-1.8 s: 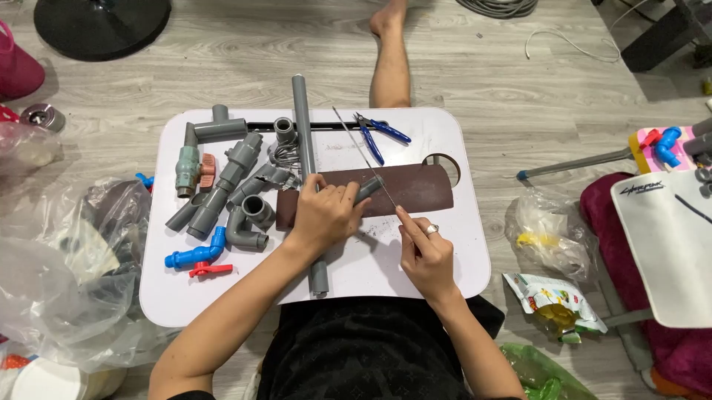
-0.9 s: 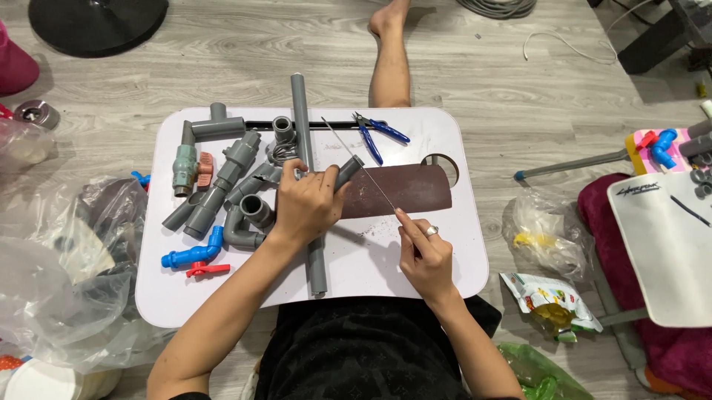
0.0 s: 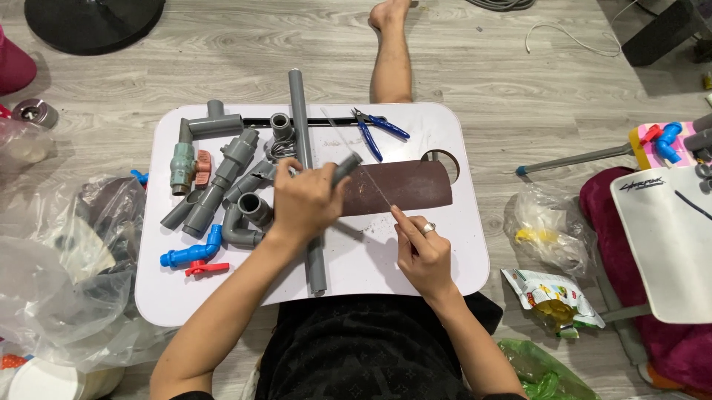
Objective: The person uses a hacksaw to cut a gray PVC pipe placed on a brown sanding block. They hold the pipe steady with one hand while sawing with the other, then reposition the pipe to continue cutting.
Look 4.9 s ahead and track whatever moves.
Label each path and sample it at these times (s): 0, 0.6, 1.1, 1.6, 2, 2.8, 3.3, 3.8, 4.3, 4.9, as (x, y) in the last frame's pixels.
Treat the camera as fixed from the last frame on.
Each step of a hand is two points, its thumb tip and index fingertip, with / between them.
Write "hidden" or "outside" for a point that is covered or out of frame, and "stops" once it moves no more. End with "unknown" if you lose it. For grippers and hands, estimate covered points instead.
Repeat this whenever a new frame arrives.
short gray PVC pipe: (342, 170) (348, 177) (352, 180) (358, 182) (342, 170) stops
left hand: (360, 188)/(348, 181) (346, 176)/(331, 169) (356, 182)/(343, 175) (363, 188)/(345, 185) (348, 175)/(333, 168) (350, 167)/(333, 160) (349, 170)/(336, 163) (348, 171)/(335, 163) stops

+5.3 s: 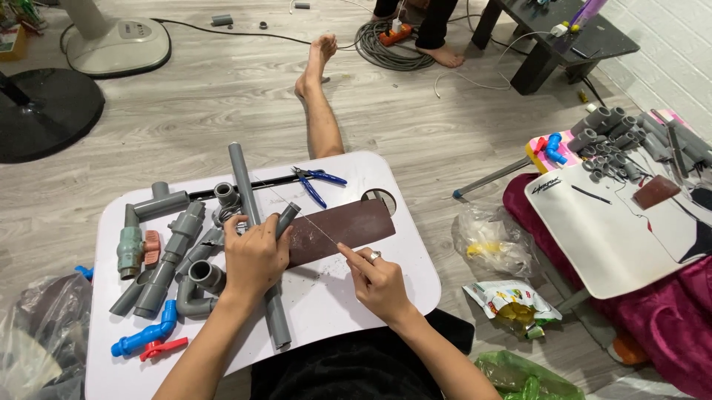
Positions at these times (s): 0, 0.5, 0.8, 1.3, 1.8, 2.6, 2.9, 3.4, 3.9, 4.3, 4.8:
short gray PVC pipe: (283, 221) (283, 220) (284, 221) (284, 221) (285, 221) (293, 227) (291, 230) (293, 229) (304, 240) (293, 232) (306, 237)
left hand: (289, 225)/(277, 219) (290, 225)/(277, 219) (291, 225)/(279, 220) (290, 224)/(278, 220) (290, 225)/(278, 219) (299, 231)/(288, 221) (298, 234)/(289, 219) (299, 233)/(285, 224) (309, 242)/(297, 232) (301, 236)/(289, 228) (310, 242)/(300, 235)

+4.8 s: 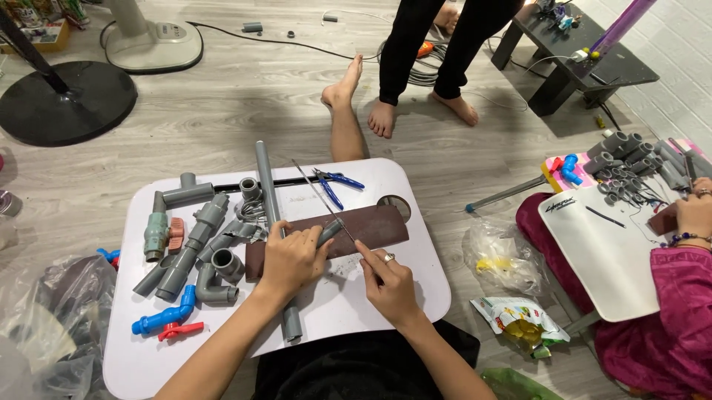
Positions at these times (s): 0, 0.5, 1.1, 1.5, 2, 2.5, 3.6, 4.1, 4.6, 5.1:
short gray PVC pipe: (325, 233) (313, 228) (306, 220) (304, 217) (315, 227) (315, 227) (317, 226) (306, 220) stops
left hand: (329, 239)/(319, 231) (320, 232)/(309, 227) (306, 221)/(300, 217) (307, 217)/(296, 219) (317, 229)/(307, 230) (317, 229)/(305, 230) (317, 228)/(308, 226) (305, 222)/(300, 216) (309, 228)/(301, 219) (310, 228)/(301, 219)

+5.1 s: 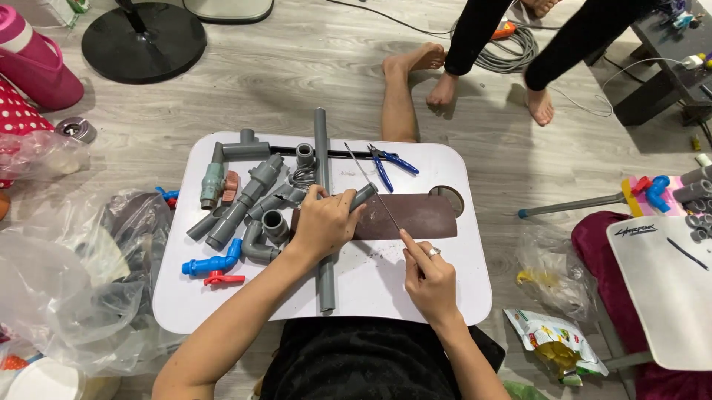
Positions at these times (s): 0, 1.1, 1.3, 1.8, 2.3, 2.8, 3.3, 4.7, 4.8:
thin hacksaw with black handle: (390, 214) (390, 214) (389, 214) (389, 214) (388, 214) (389, 214) (387, 233) (395, 239) (395, 239)
short gray PVC pipe: (358, 199) (358, 199) (358, 199) (358, 198) (357, 199) (358, 204) (360, 214) stops
left hand: (362, 206)/(354, 195) (363, 207)/(353, 196) (361, 206)/(353, 195) (363, 205)/(353, 196) (358, 202)/(349, 200) (361, 207)/(353, 200) (364, 220)/(356, 200) (356, 219)/(361, 200) (337, 215)/(360, 186)
right hand: (409, 249)/(400, 228) (410, 250)/(399, 229) (410, 250)/(399, 229) (410, 251)/(400, 229) (408, 255)/(401, 230) (410, 257)/(404, 230) (407, 263)/(406, 238) (477, 251)/(477, 249) (475, 253)/(477, 248)

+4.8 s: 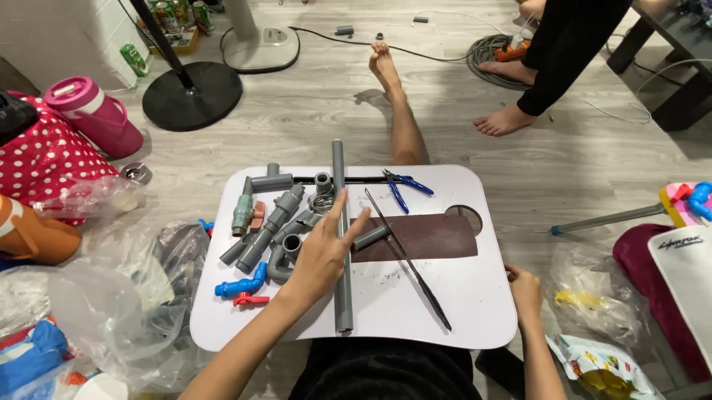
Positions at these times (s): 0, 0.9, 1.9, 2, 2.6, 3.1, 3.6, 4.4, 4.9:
thin hacksaw with black handle: (407, 259) (407, 259) (407, 236) stops
short gray PVC pipe: (370, 237) (370, 237) (376, 221) (374, 222) (371, 226) (372, 229) (370, 223) (370, 225) (383, 240)
left hand: (348, 237)/(367, 209) (362, 231)/(385, 206) (382, 226)/(373, 214) (381, 228)/(372, 217) (374, 232)/(370, 218) (379, 233)/(370, 221) (375, 229)/(367, 218) (377, 231)/(365, 225) (384, 249)/(379, 237)
right hand: (500, 273)/(503, 268) (523, 254)/(525, 239) (427, 277)/(428, 268) (428, 274)/(426, 267) (427, 275)/(425, 264) (423, 271)/(423, 270) stops

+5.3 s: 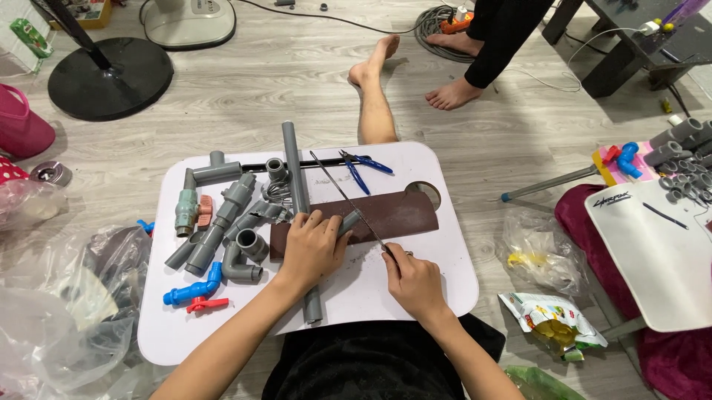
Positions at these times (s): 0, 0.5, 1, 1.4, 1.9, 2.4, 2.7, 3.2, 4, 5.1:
short gray PVC pipe: (345, 224) (344, 224) (345, 225) (344, 225) (344, 225) (346, 224) (344, 225) (345, 225) (328, 213) (335, 216)
left hand: (348, 231)/(340, 221) (350, 229)/(340, 222) (350, 229)/(340, 222) (350, 230)/(340, 223) (350, 229)/(340, 224) (350, 229)/(340, 222) (350, 229)/(340, 222) (350, 229)/(340, 222) (336, 219)/(324, 208) (341, 223)/(330, 209)

